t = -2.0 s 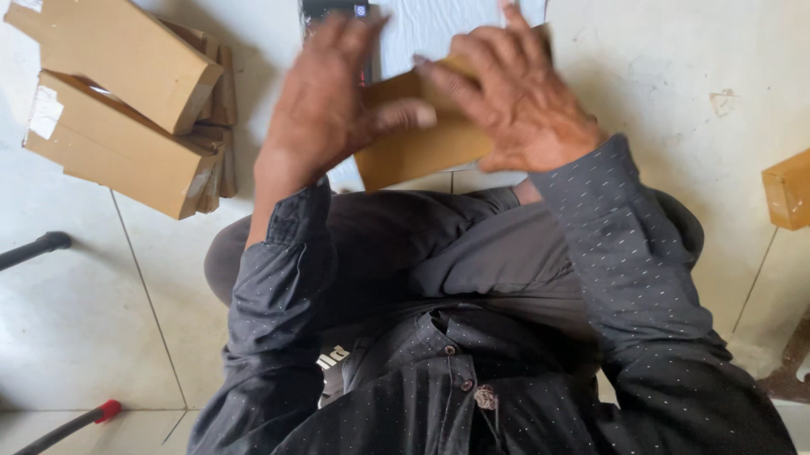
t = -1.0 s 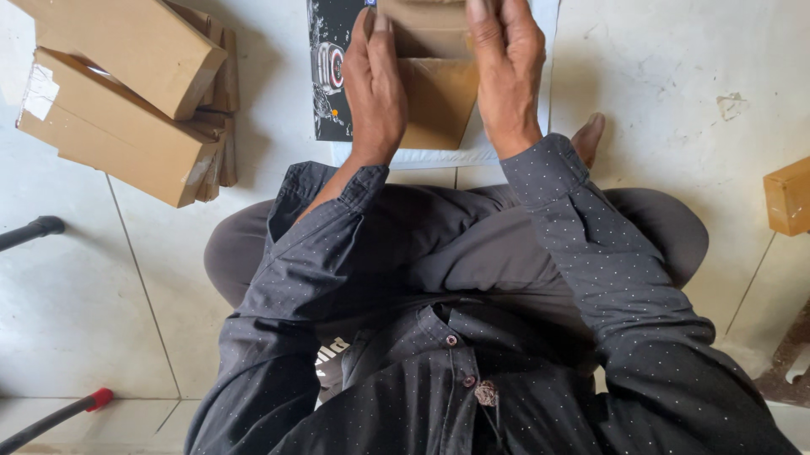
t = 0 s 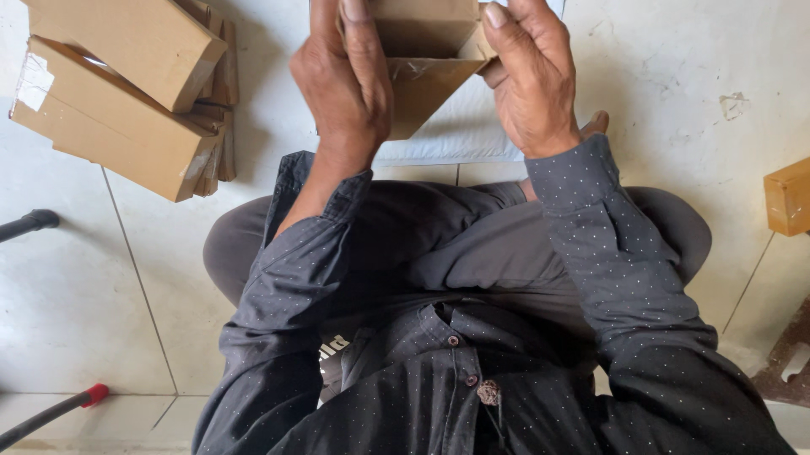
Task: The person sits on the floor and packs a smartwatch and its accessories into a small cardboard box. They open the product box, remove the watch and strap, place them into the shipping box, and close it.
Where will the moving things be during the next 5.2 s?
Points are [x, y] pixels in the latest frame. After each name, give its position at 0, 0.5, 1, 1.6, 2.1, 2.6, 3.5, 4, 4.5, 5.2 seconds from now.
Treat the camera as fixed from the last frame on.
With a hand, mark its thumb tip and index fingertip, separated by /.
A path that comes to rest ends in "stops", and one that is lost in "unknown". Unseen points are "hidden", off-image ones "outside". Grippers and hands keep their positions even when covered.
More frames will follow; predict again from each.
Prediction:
small brown cardboard box: [428, 57] [246, 54] [263, 44] [440, 67] [444, 98] [424, 67] [438, 85] [444, 103] stops
black smartwatch product box: [351, 63] [362, 61] [388, 57] outside [458, 31] [407, 22] [444, 27] [462, 30] [454, 41] hidden
left hand: [350, 11]/outside outside outside [373, 0]/outside [386, 7]/[407, 0] outside/[367, 3] outside [418, 6]/[420, 30] [418, 14]/outside [403, 43]/[410, 45]
right hand: [497, 10]/outside [349, 78]/outside [402, 24]/[410, 2] outside [518, 9]/outside [458, 45]/[472, 8] [458, 11]/outside [513, 2]/outside [499, 14]/outside [469, 41]/[455, 35]

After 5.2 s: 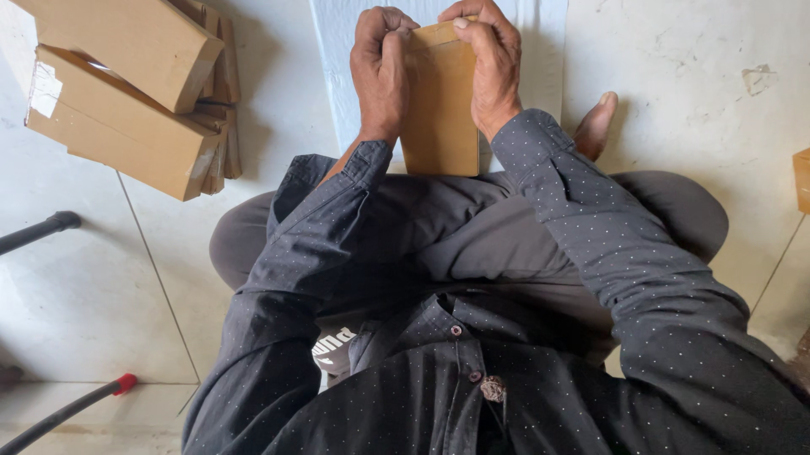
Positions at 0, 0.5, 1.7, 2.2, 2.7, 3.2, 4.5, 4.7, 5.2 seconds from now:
small brown cardboard box: [440, 99] [444, 98] [426, 94] [434, 89] [442, 40] [436, 25] [422, 93] [434, 21] [417, 22]
left hand: [397, 34]/[405, 37] [411, 32]/[412, 33] [419, 23]/outside [435, 21]/outside outside outside [422, 36]/[403, 12] [423, 23]/[404, 0] [424, 46]/[403, 30]
right hand: [464, 29]/[449, 24] [460, 29]/[452, 24] [418, 45]/outside [446, 7]/outside unknown

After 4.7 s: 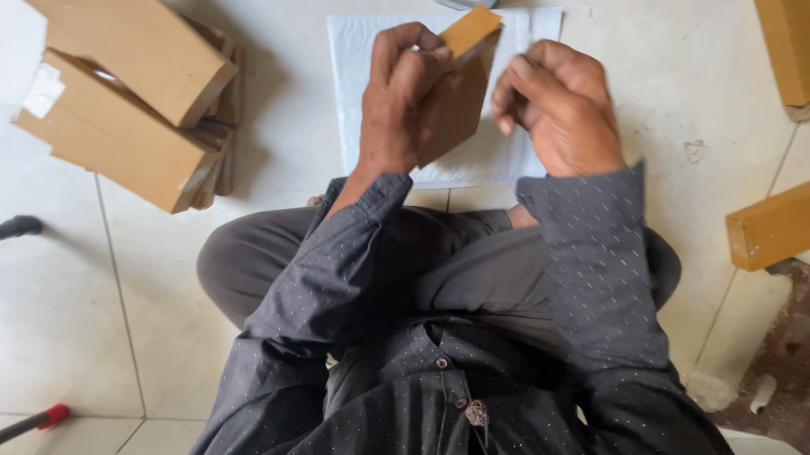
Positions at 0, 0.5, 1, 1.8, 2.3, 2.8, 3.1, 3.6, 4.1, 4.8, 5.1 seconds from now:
small brown cardboard box: [458, 82] [443, 81] [454, 96] [456, 114] [460, 117] [458, 117] [447, 113] [451, 105] [452, 101] [442, 102] [452, 103]
left hand: [447, 82]/[435, 62] [445, 101]/[431, 86] [453, 114]/[425, 92] [457, 131]/[436, 81] [451, 144]/[449, 92] [451, 143]/[449, 93] [467, 148]/[450, 100] [382, 64]/[383, 69] [397, 59]/[383, 49] [419, 85]/[406, 63] [444, 102]/[410, 56]
right hand: [521, 59]/[518, 81] [475, 91]/[480, 111] [457, 100]/[469, 118] [454, 109]/[471, 95] [455, 130]/[469, 96] [455, 136]/[463, 104] [451, 141]/[458, 100] [502, 73]/[506, 59] unknown

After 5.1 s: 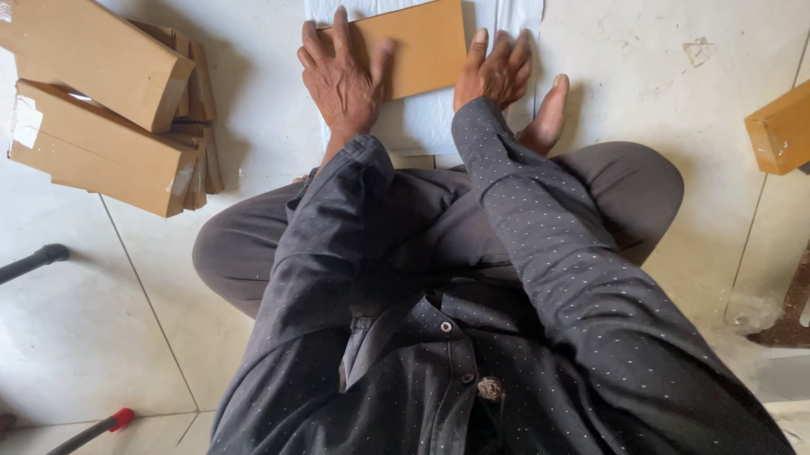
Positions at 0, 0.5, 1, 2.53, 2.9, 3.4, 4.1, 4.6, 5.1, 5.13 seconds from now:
small brown cardboard box: [399, 53] [420, 47] [412, 44] [406, 34] [401, 49] [406, 50] [419, 44] [429, 43] [412, 53] [410, 53]
left hand: [390, 53]/[341, 7] [406, 113]/[367, 8] [393, 119]/[378, 58] [379, 24]/outside [385, 28]/[340, 15] [378, 33]/[363, 12] [350, 29]/[335, 4] [330, 8]/outside [391, 19]/[344, 11] [391, 20]/[341, 12]
right hand: [483, 34]/[501, 32] [482, 1]/outside [440, 71]/[457, 9] [402, 22]/outside [404, 25]/outside [407, 7]/outside [371, 46]/outside [355, 36]/outside [415, 11]/outside [414, 14]/outside

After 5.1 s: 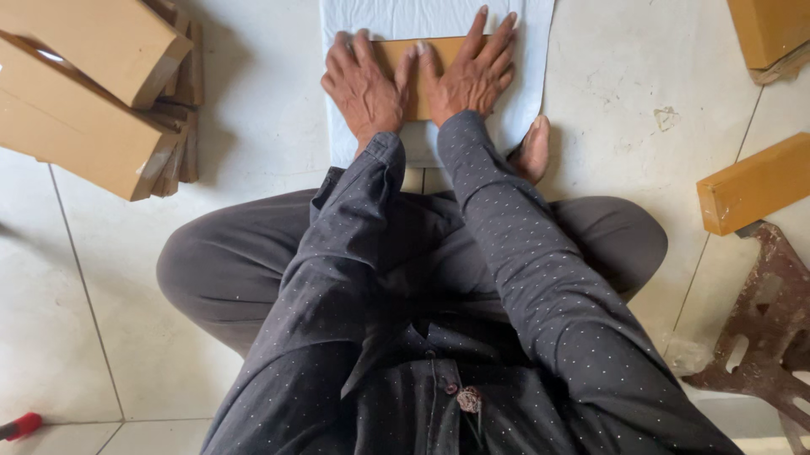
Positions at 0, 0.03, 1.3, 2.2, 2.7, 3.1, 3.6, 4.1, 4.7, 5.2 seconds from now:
small brown cardboard box: [421, 78] [419, 78] [412, 63] [421, 63] [427, 48] [425, 49] [427, 53] [426, 48] [418, 46] [416, 47]
left hand: [406, 45]/[361, 30] [406, 46]/[358, 31] [366, 33]/[329, 28] [379, 68]/[349, 26] [393, 49]/[347, 10] [375, 36]/[350, 9] [399, 19]/[370, 21] [423, 63]/[372, 20] [341, 38]/[338, 23] [340, 20]/[341, 43]
right hand: [428, 41]/[488, 7] [427, 44]/[486, 10] [458, 32]/[499, 8] [468, 56]/[498, 25] [472, 38]/[495, 36] [467, 27]/[511, 4] [450, 20]/[500, 22] [439, 48]/[495, 19] [501, 19]/[505, 14] [500, 1]/[506, 27]

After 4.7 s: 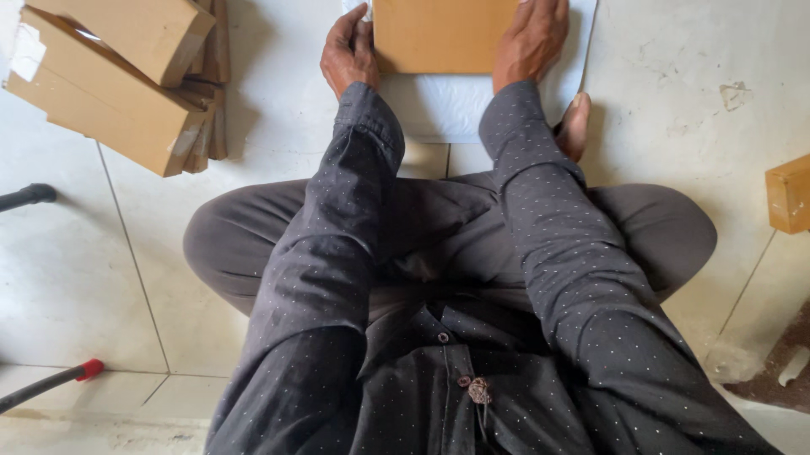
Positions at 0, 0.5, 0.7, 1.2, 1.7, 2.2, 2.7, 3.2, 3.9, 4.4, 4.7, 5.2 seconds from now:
small brown cardboard box: [440, 32] [438, 33] [437, 33] [439, 31] [442, 37] [447, 34] [448, 37] [447, 36] [440, 50] stops
left hand: [363, 25]/[360, 10] [361, 7]/[363, 31] [363, 5]/[363, 30] [361, 5]/[361, 30] [403, 13]/[370, 35] outside/[375, 20] outside [445, 1]/outside [407, 20]/outside [414, 26]/outside [419, 26]/[378, 2] [414, 29]/[385, 4]
right hand: [528, 2]/outside outside/[534, 11] outside/[538, 7] outside/[536, 1] outside/[528, 1] outside outside/[519, 1] outside [453, 21]/outside [449, 19]/outside [453, 15]/[497, 2] [457, 16]/[492, 4]

